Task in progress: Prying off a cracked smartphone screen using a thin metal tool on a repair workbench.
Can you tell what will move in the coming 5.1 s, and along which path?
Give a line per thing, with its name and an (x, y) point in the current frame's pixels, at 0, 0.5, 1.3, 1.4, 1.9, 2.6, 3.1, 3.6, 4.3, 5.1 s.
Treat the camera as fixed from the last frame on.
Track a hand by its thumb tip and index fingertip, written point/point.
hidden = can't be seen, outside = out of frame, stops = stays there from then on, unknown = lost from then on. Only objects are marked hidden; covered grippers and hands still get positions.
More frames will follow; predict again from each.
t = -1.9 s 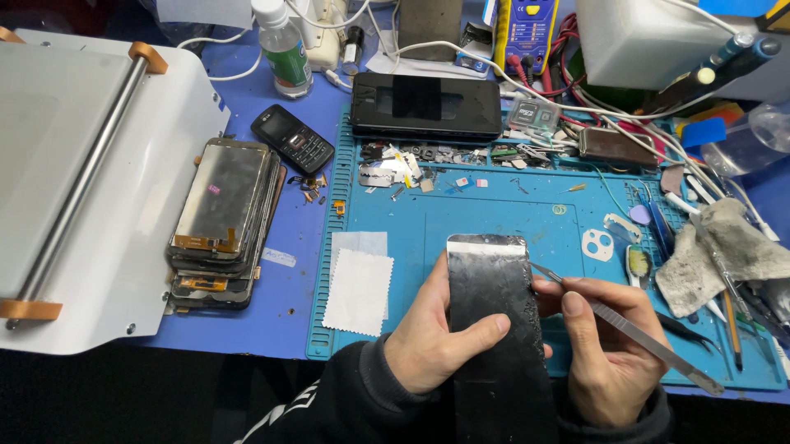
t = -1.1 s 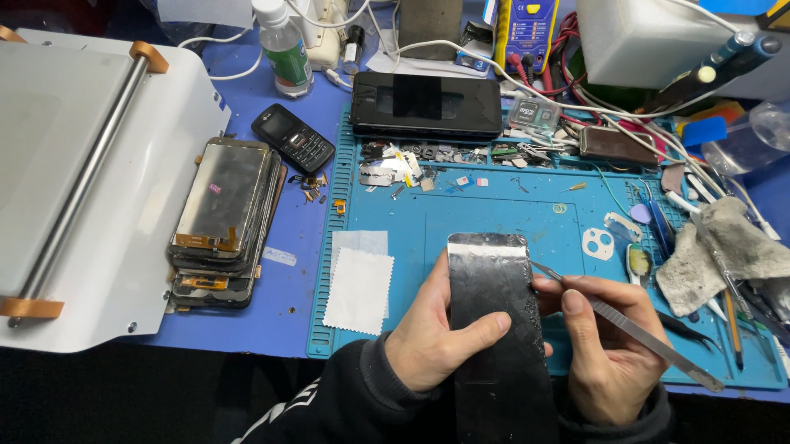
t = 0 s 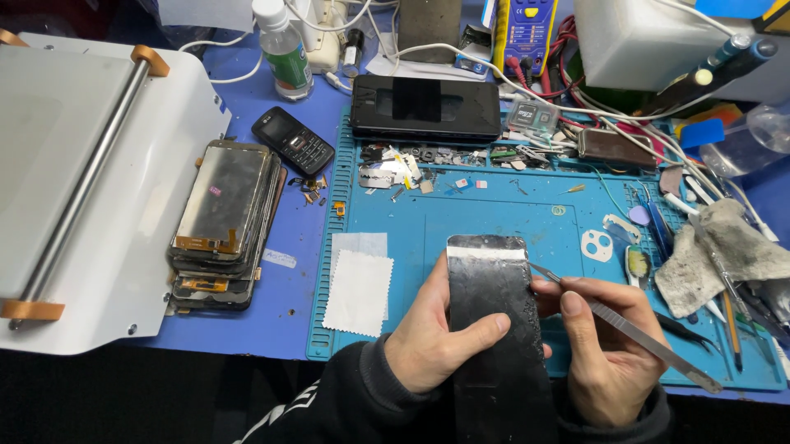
metal scalpel: (623, 326) (623, 326) (627, 327) (626, 327) (619, 323) (610, 308) (607, 311) (610, 322) (626, 336) (627, 328)
left hand: (507, 319)/(509, 255) (505, 318)/(507, 255) (496, 321)/(494, 260) (494, 321)/(490, 259) (493, 322)/(490, 260) (495, 328)/(486, 258) (496, 328)/(487, 259) (499, 329)/(488, 257) (505, 339)/(496, 268) (499, 328)/(496, 265)
right hand: (571, 295)/(576, 283) (571, 295)/(575, 282) (576, 297)/(584, 291) (580, 298)/(589, 292) (575, 294)/(581, 297) (571, 286)/(588, 292) (573, 287)/(585, 295) (568, 292)/(586, 302) (572, 303)/(600, 309) (579, 299)/(603, 304)

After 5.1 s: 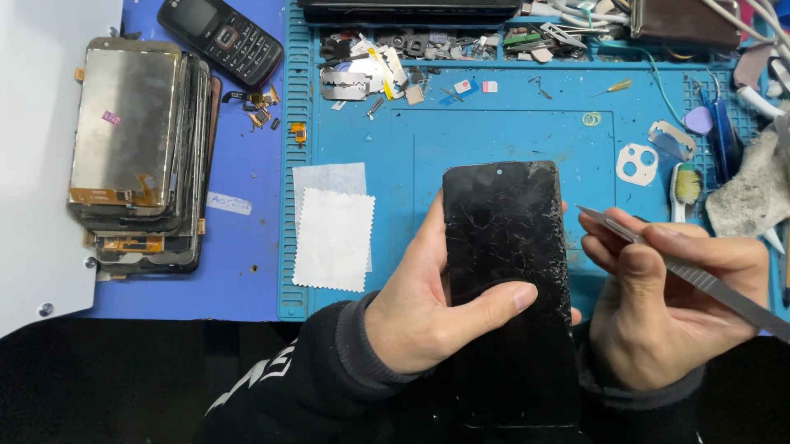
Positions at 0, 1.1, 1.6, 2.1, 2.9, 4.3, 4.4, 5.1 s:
black smartphone with cracked screen: (510, 291) (509, 292) (509, 292) (510, 301) (511, 296) (495, 295) (493, 294) (507, 308)
metal scalpel: (696, 277) (683, 268) (677, 283) (673, 296) (672, 289) (647, 250) (659, 241) (657, 310)
left hand: (523, 293)/(524, 192) (524, 298)/(519, 194) (523, 298)/(515, 191) (524, 307)/(519, 195) (523, 305)/(516, 192) (507, 288)/(501, 185) (506, 286)/(501, 182) (523, 303)/(520, 190)
right hand: (635, 235)/(666, 238) (644, 238)/(664, 244) (613, 235)/(638, 251) (603, 238)/(637, 250) (611, 235)/(645, 248) (577, 233)/(596, 227) (587, 228)/(602, 224) (606, 260)/(623, 243)

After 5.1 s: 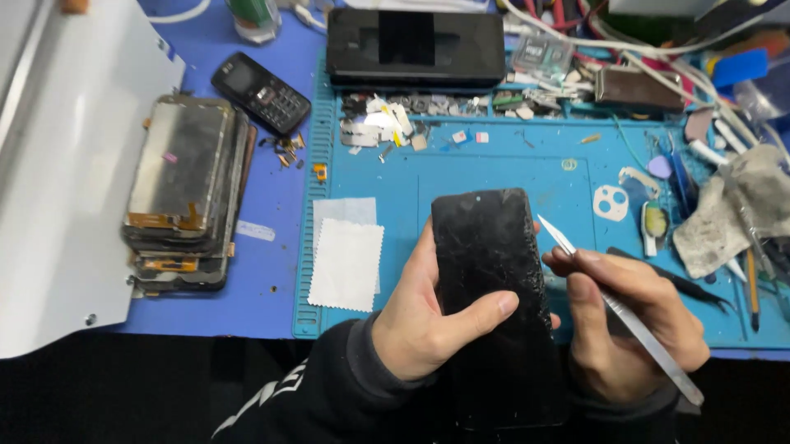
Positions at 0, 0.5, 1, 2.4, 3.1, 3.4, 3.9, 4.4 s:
metal scalpel: (620, 310) (613, 315) (608, 312) (614, 315) (609, 306) (598, 311) (625, 304) (615, 312)
left hand: (509, 299)/(504, 211) (502, 296)/(494, 214) (505, 302)/(487, 217) stops
right hand: (577, 270)/(588, 256) (584, 284)/(611, 289) (575, 282)/(607, 272) (585, 281)/(607, 288) (577, 271)/(603, 271) (565, 282)/(588, 276) (599, 275)/(625, 271) (582, 278)/(606, 283)

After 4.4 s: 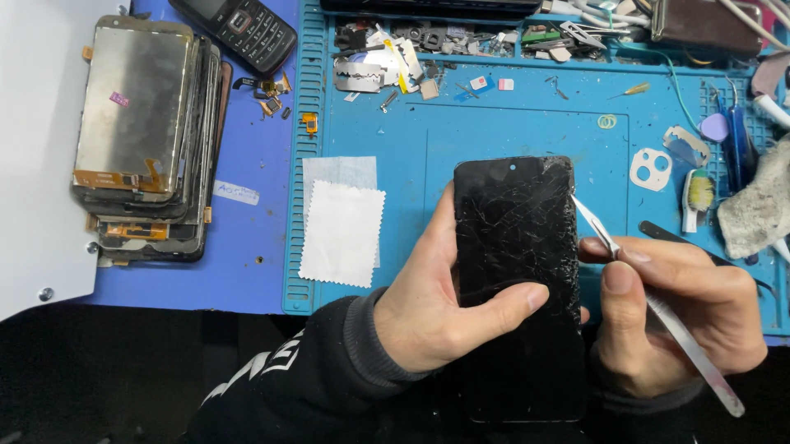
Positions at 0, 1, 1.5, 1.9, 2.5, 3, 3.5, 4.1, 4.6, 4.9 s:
metal scalpel: (655, 303) (658, 303) (672, 297) (647, 277) (668, 269) (724, 287) (713, 284) (698, 279) stops
left hand: (537, 298)/(518, 188) (537, 302)/(521, 190) (534, 301)/(523, 184) (535, 298)/(517, 187) (533, 298)/(518, 184) (532, 295)/(524, 180) (536, 297)/(522, 187) (536, 297)/(522, 185) (534, 300)/(525, 174) (540, 299)/(534, 188)
right hand: (619, 262)/(648, 269) (625, 264)/(658, 262) (642, 257)/(668, 261) (615, 228)/(641, 225) (588, 225)/(590, 212) (691, 277)/(667, 234) (702, 261)/(701, 247) (684, 263)/(681, 256) (681, 261)/(685, 264) (687, 261)/(683, 265)

